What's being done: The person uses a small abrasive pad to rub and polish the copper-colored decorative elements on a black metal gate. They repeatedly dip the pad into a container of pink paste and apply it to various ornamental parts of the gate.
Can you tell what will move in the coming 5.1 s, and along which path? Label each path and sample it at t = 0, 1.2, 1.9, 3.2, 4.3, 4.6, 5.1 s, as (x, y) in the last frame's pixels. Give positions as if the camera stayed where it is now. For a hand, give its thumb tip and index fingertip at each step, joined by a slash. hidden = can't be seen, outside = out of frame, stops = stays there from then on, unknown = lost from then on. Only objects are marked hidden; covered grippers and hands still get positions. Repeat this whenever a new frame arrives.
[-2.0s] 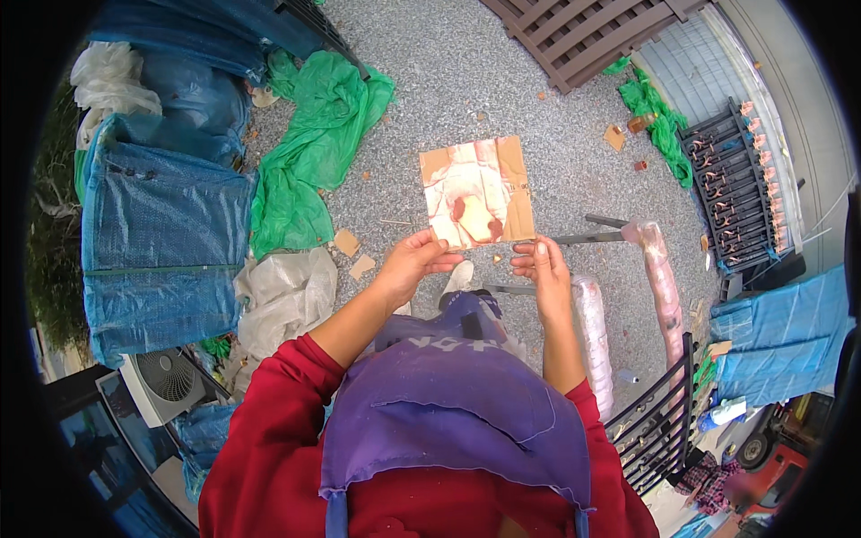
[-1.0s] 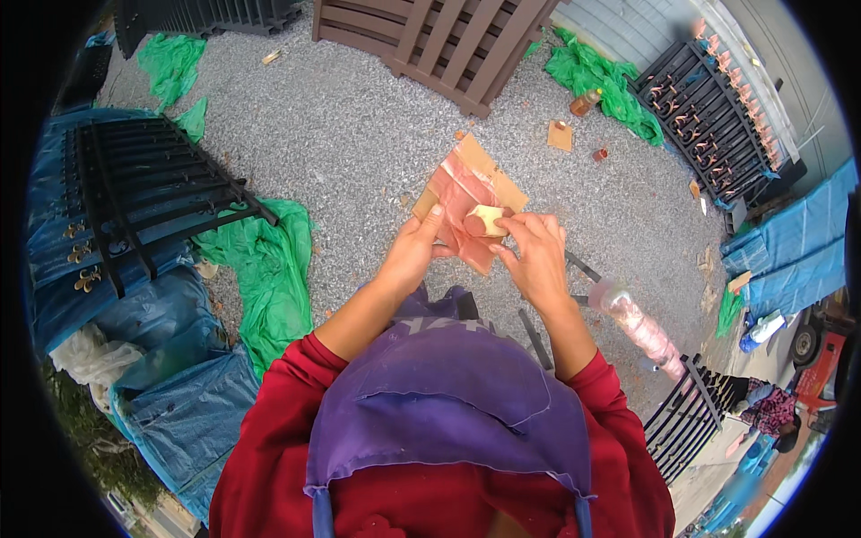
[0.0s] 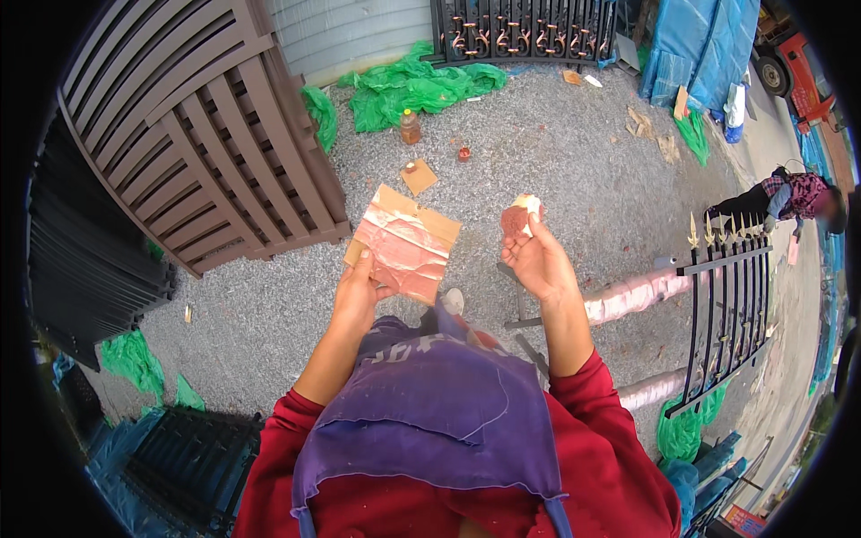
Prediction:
paint-smeared cardboard palette: (404, 243) (477, 18) (436, 73) (424, 169) (431, 159) (437, 147) (439, 144)
paint-stained yellow sponge pad: (521, 217) (628, 135) (570, 74) (443, 168) (449, 159) (455, 147) (456, 146)
cup of copper paint with stirring stick: (464, 153) (464, 153) (464, 153) (464, 153) (462, 131) (455, 126) (452, 133)
left hand: (366, 251)/(383, 252) (456, 23)/(465, 27) (432, 85)/(438, 89) (422, 178)/(426, 177) (428, 169)/(434, 169) (436, 159)/(444, 158) (439, 155)/(449, 155)
right hand: (536, 216)/(517, 216) (632, 133)/(631, 135) (573, 71)/(572, 76) (479, 171)/(481, 157) (461, 137)/(455, 122) (456, 129)/(446, 115) (458, 132)/(444, 122)

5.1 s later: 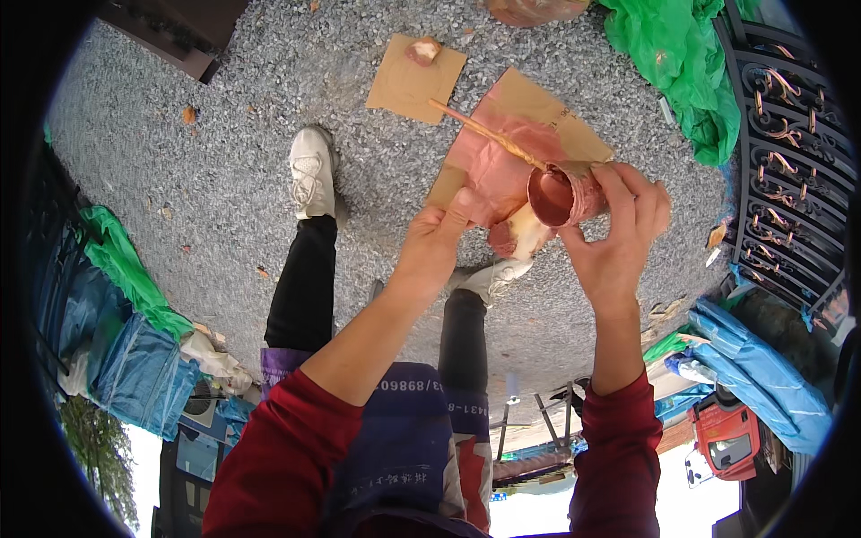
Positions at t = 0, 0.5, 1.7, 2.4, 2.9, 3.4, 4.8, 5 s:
paint-smeared cardboard palette: (511, 151) (529, 153) (531, 146) (469, 116) (392, 89) (390, 82) (408, 60) (415, 72)
paint-stained yellow sponge pad: (522, 233) (527, 235) (529, 231) (484, 194) (418, 163) (420, 159) (432, 144) (435, 165)
cup of copper paint with stirring stick: (565, 194) (578, 196) (605, 206) (617, 163) (550, 95) (537, 90) (546, 82) (546, 82)
left hand: (467, 191)/(488, 204) (478, 193)/(495, 190) (473, 191)/(491, 194) (407, 153)/(432, 150) (332, 136)/(351, 118) (329, 126)/(352, 113) (339, 106)/(364, 94) (341, 122)/(368, 102)
right hand: (574, 216)/(598, 170) (589, 217)/(611, 173) (580, 213)/(632, 174) (589, 175)/(631, 150) (527, 94)/(556, 88) (515, 98)/(558, 84) (579, 151)/(634, 152) (616, 210)/(683, 202)

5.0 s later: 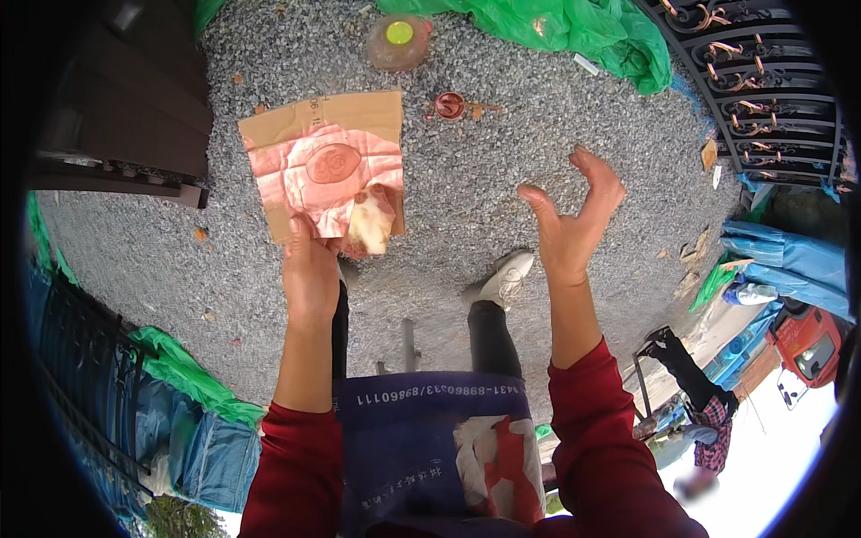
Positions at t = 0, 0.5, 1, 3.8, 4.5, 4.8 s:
paint-smeared cardboard palette: (328, 164) (274, 314) hidden outside outside outside
paint-stained yellow sponge pad: (370, 221) (346, 396) outside outside outside outside
left hand: (294, 220)/(309, 197) (228, 380)/(249, 354) unknown
right hand: (516, 193)/(576, 155) (585, 387)/(592, 380) unknown

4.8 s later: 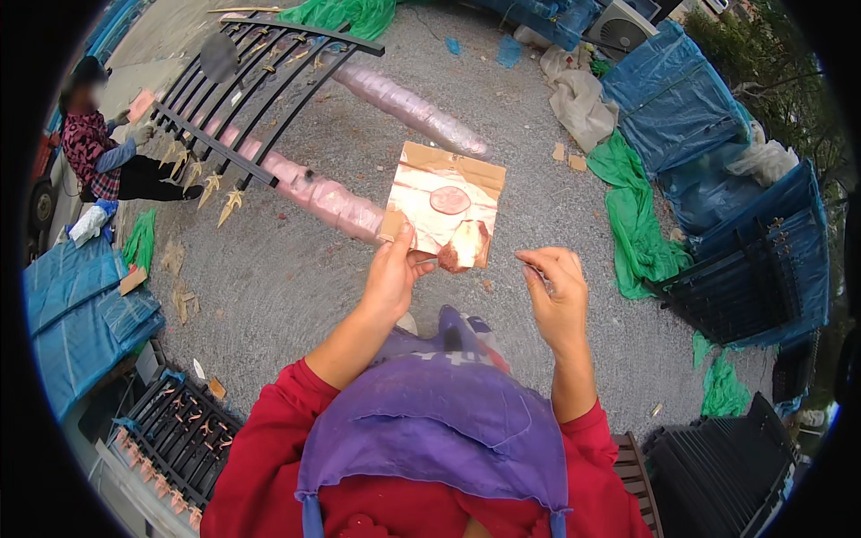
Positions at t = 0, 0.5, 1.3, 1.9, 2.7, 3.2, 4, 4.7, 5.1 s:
paint-smeared cardboard palette: (444, 202) (554, 156) (560, 81) (546, 36) outside outside outside outside outside
paint-stained yellow sponge pad: (464, 246) (571, 190) (649, 102) (631, 41) outside outside outside outside outside
left hand: (406, 225)/(424, 230) (526, 168)/(536, 178) (541, 85)/(549, 95) (535, 40)/(540, 48) outside outside outside outside outside
right hand: (529, 271)/(525, 256) (585, 208)/(583, 184) (659, 107)/(651, 107) (645, 46)/(632, 41) outside outside outside outside outside

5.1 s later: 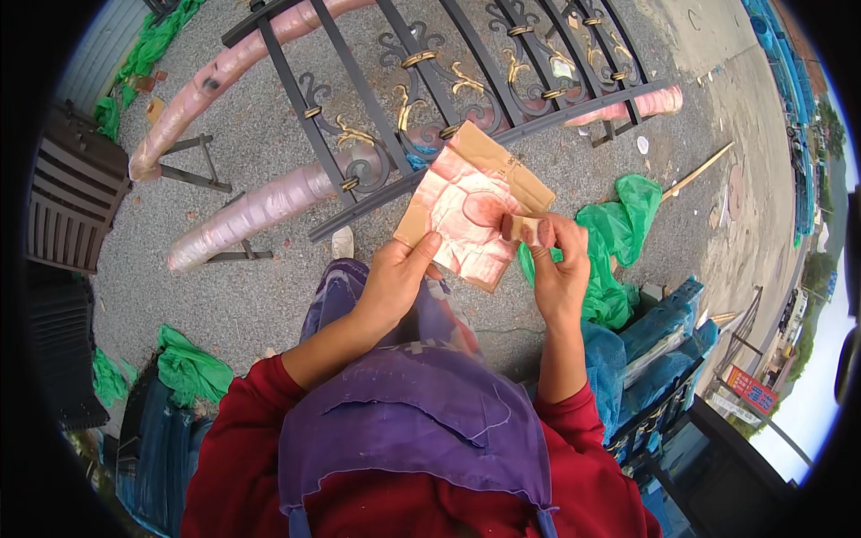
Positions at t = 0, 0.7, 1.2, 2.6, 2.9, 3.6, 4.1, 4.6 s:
paint-smeared cardboard palette: (472, 206) (341, 196) (286, 226) (291, 224) (292, 223) (291, 222) (291, 223) (281, 222)
paint-stained yellow sponge pad: (525, 230) (455, 185) (371, 186) (383, 172) (370, 186) (371, 184) (372, 183) (351, 164)
left hand: (437, 237)/(443, 244) (329, 239)/(339, 237) (277, 260)/(284, 256) (280, 257)/(287, 253) (281, 256)/(288, 252) (281, 255)/(289, 251) (281, 256)/(288, 252) (272, 257)/(277, 250)
right hand: (527, 238)/(536, 228) (453, 196)/(462, 180) (376, 187)/(379, 178) (381, 184)/(386, 175) (372, 195)/(372, 187) (377, 189)/(373, 175) (380, 189)/(379, 178) (348, 172)/(356, 160)

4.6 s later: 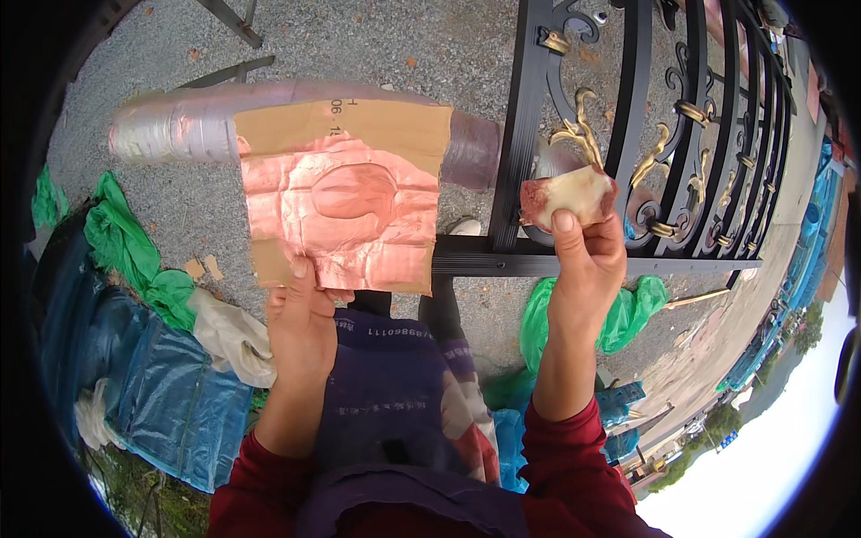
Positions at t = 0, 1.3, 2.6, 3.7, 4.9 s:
paint-smeared cardboard palette: (344, 194) (178, 209) (170, 197) (183, 171) (206, 146)
paint-stained yellow sponge pad: (568, 198) (185, 103) (206, 93) (222, 143) (250, 111)
left hand: (297, 263)/(313, 250) (173, 257)/(182, 256) (164, 243)/(175, 246) (177, 222)/(190, 226) (194, 199)/(209, 205)
right hand: (559, 212)/(573, 194) (196, 119)/(206, 106) (205, 101)/(227, 93) (225, 154)/(239, 140) (245, 108)/(265, 108)

